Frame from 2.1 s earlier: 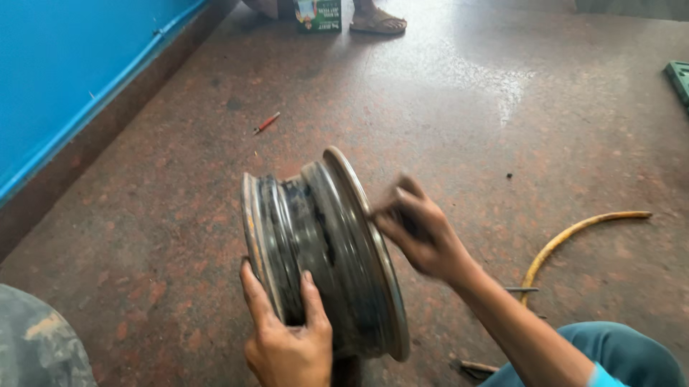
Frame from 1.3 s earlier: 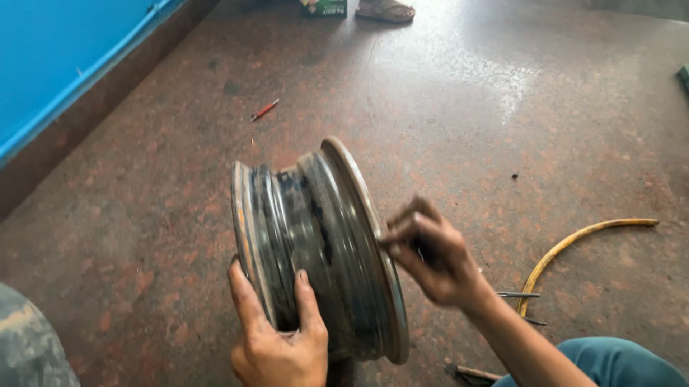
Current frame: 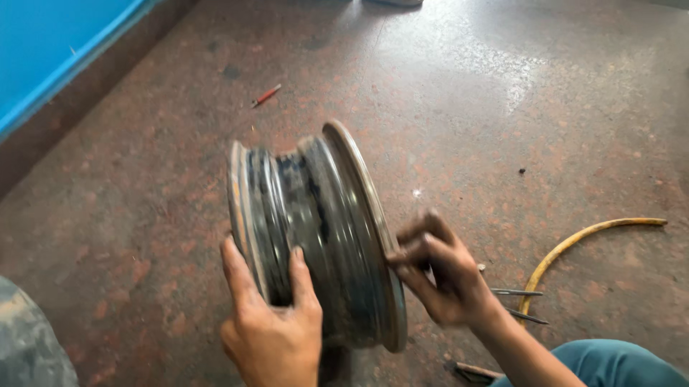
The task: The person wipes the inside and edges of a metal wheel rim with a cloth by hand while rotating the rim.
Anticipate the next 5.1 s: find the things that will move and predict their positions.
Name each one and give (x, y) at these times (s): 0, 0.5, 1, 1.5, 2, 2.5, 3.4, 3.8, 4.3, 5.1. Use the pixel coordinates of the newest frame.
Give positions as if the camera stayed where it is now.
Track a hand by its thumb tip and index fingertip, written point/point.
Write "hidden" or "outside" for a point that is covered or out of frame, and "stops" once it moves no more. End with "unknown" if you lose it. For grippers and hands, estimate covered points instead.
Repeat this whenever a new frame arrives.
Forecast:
dark metal wheel rim: (314, 239) (312, 233) (315, 234) (306, 240) (300, 229) (303, 246) (314, 274) (313, 266) (316, 272) (318, 281)
small dark scrap of cloth: (391, 260) (364, 189) (379, 219) (383, 283) (381, 274) (350, 188) (370, 240) (367, 218) (378, 259) (413, 330)
left hand: (297, 255)/(224, 240) (293, 248)/(221, 236) (294, 253)/(223, 243) (290, 240)/(208, 208) (284, 230)/(205, 202) (303, 319)/(253, 333) (295, 264)/(216, 232) (291, 261)/(213, 229) (295, 260)/(214, 229) (262, 260)/(211, 212)
right hand: (397, 266)/(397, 266) (376, 199)/(376, 198) (385, 229)/(385, 232) (383, 284)/(385, 279) (383, 284)/(382, 277) (357, 201)/(354, 193) (370, 253)/(365, 244) (374, 231)/(368, 226) (379, 268)/(376, 263) (416, 329)/(409, 315)

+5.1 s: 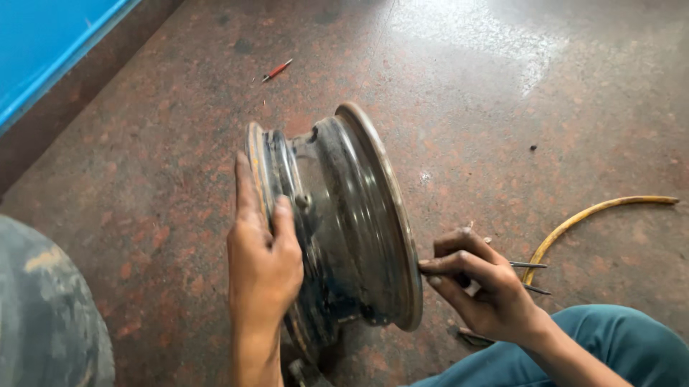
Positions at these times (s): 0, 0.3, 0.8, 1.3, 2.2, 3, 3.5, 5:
dark metal wheel rim: (334, 224) (330, 217) (328, 233) (338, 233) (327, 213) (341, 203) (333, 194) (335, 195)
small dark scrap of cloth: (422, 269) hidden hidden hidden (349, 222) (336, 243) (345, 217) (346, 221)
left hand: (283, 200)/(234, 155) (279, 201)/(233, 167) (292, 204)/(239, 158) (300, 215)/(249, 174) (279, 182)/(232, 142) (280, 179)/(247, 148) (271, 158)/(229, 126) (280, 165)/(234, 129)
right hand: (425, 269)/(419, 256) (368, 258)/(382, 231) (338, 195)/(324, 163) (317, 179)/(311, 150) (349, 284)/(346, 235) (336, 311)/(336, 245) (338, 290)/(348, 234) (343, 274)/(345, 226)

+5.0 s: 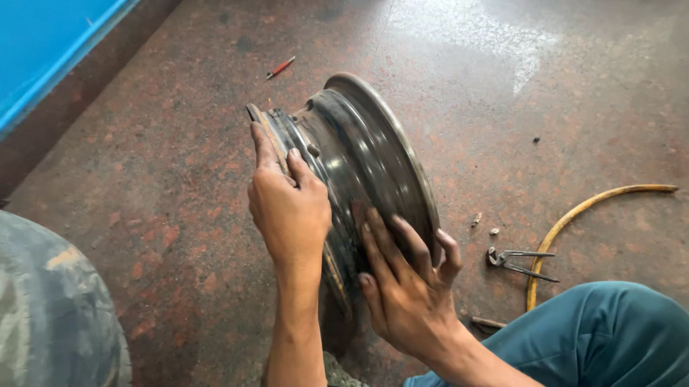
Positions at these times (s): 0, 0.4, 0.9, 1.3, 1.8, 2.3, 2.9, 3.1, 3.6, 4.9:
dark metal wheel rim: (349, 185) (340, 189) (341, 189) (327, 189) (350, 196) (353, 183) (315, 172) (310, 170) (336, 168) (374, 188)
small dark scrap of cloth: (361, 210) hidden hidden hidden hidden (396, 219) (351, 194) (318, 134) (332, 182) hidden
left hand: (294, 156)/(248, 122) (295, 154)/(248, 118) (312, 182)/(261, 145) (311, 189)/(258, 153) (318, 190)/(269, 157) (341, 213)/(341, 235) (268, 158)/(274, 180) (275, 155)/(277, 173) (293, 173)/(308, 196) (338, 255)/(337, 221)
right hand: (360, 262)/(360, 215) (365, 172)/(353, 142) (347, 145)/(368, 114) (342, 145)/(347, 113) (355, 150)/(369, 137) (395, 231)/(395, 213) (346, 204)/(356, 192) (322, 150)/(329, 135) (340, 199)/(339, 181) (351, 221)/(345, 208)

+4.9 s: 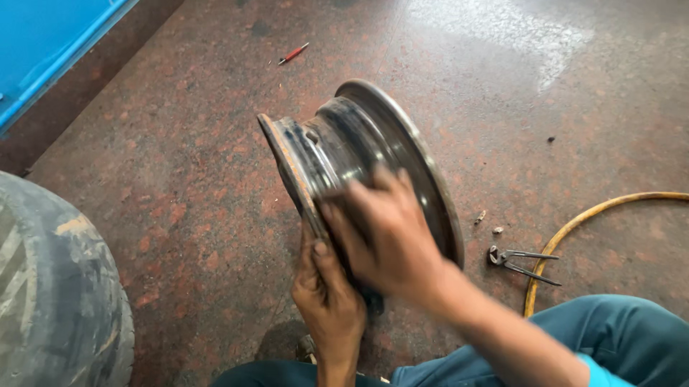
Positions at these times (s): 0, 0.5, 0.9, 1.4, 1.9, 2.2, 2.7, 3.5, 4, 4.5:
dark metal wheel rim: (364, 183) (365, 207) (366, 212) (368, 212) (359, 217) (346, 207) (349, 193) (353, 196) (356, 194) (367, 206)
left hand: (323, 245)/(327, 212) (333, 262)/(326, 227) (342, 289)/(334, 254) (345, 294)/(334, 258) (363, 333)/(344, 299) (304, 277)/(315, 263) (308, 259)/(341, 255) (317, 258)/(327, 229) (311, 252)/(335, 232) (360, 286)/(355, 276)
right hand: (337, 213)/(332, 201) (313, 166)/(323, 160) (306, 171)/(321, 168) (311, 181)/(314, 173) (284, 140)/(293, 142) (319, 272)/(314, 251) (334, 274)/(328, 249) (324, 246)/(317, 220) (329, 240)/(322, 221) (288, 147)/(295, 137)

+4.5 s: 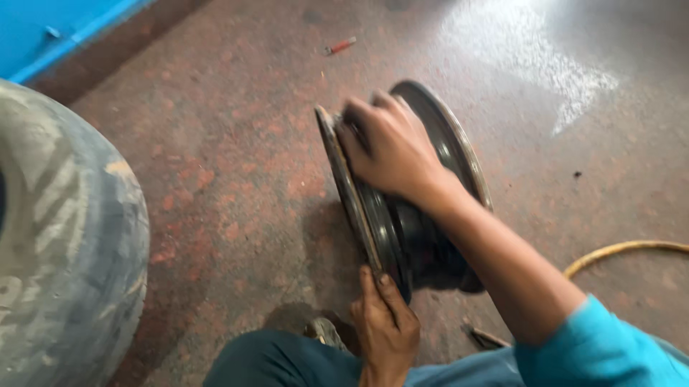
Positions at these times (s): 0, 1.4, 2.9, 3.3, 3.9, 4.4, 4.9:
dark metal wheel rim: (404, 199) (438, 164) (454, 180) (455, 180) (452, 199) (446, 201) (452, 192)
left hand: (387, 274)/(379, 265) (391, 128)/(396, 128) (390, 180)/(421, 224) (397, 198)/(419, 230) (407, 217)/(426, 237) (401, 223)/(413, 249) (402, 192)/(420, 229)
right hand: (344, 128)/(350, 119) (409, 143)/(421, 122) (430, 191)/(430, 172) (424, 188)/(427, 172) (423, 152)/(427, 149) (401, 116)/(412, 121) (404, 108)/(414, 112)

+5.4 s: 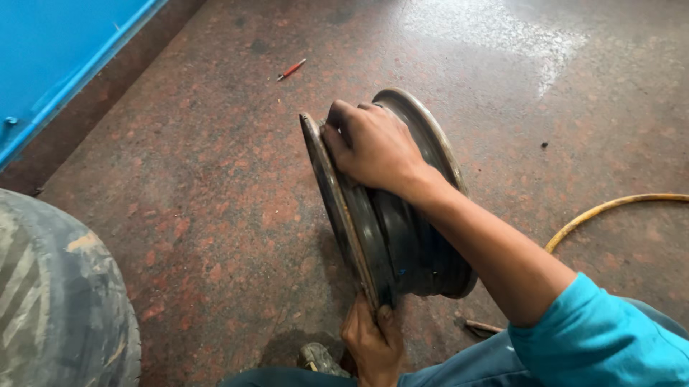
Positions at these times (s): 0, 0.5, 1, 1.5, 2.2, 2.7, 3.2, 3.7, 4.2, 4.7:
dark metal wheel rim: (388, 204) (387, 205) (385, 195) (389, 198) (387, 193) (379, 198) (379, 192) (365, 185) (356, 187) (359, 192)
small dark scrap of cloth: hidden hidden hidden hidden hidden hidden (347, 228) (338, 201) (333, 183) (350, 238)
left hand: (380, 291)/(378, 290) (358, 254)/(377, 268) (354, 240)/(374, 266) (351, 239)/(371, 258) (366, 275)/(369, 267) (344, 232)/(358, 247) (321, 191)/(351, 225) (307, 173)/(344, 196) (305, 169)/(340, 201) (309, 167)/(341, 203)
right hand: (326, 129)/(339, 126) (344, 162)/(358, 157) (329, 132)/(338, 131) (333, 137)/(345, 134) (352, 198)/(356, 188) (352, 205)/(353, 195) (353, 228)/(350, 212) (335, 214)/(337, 200) (335, 210)/(335, 193) (345, 241)/(348, 223)

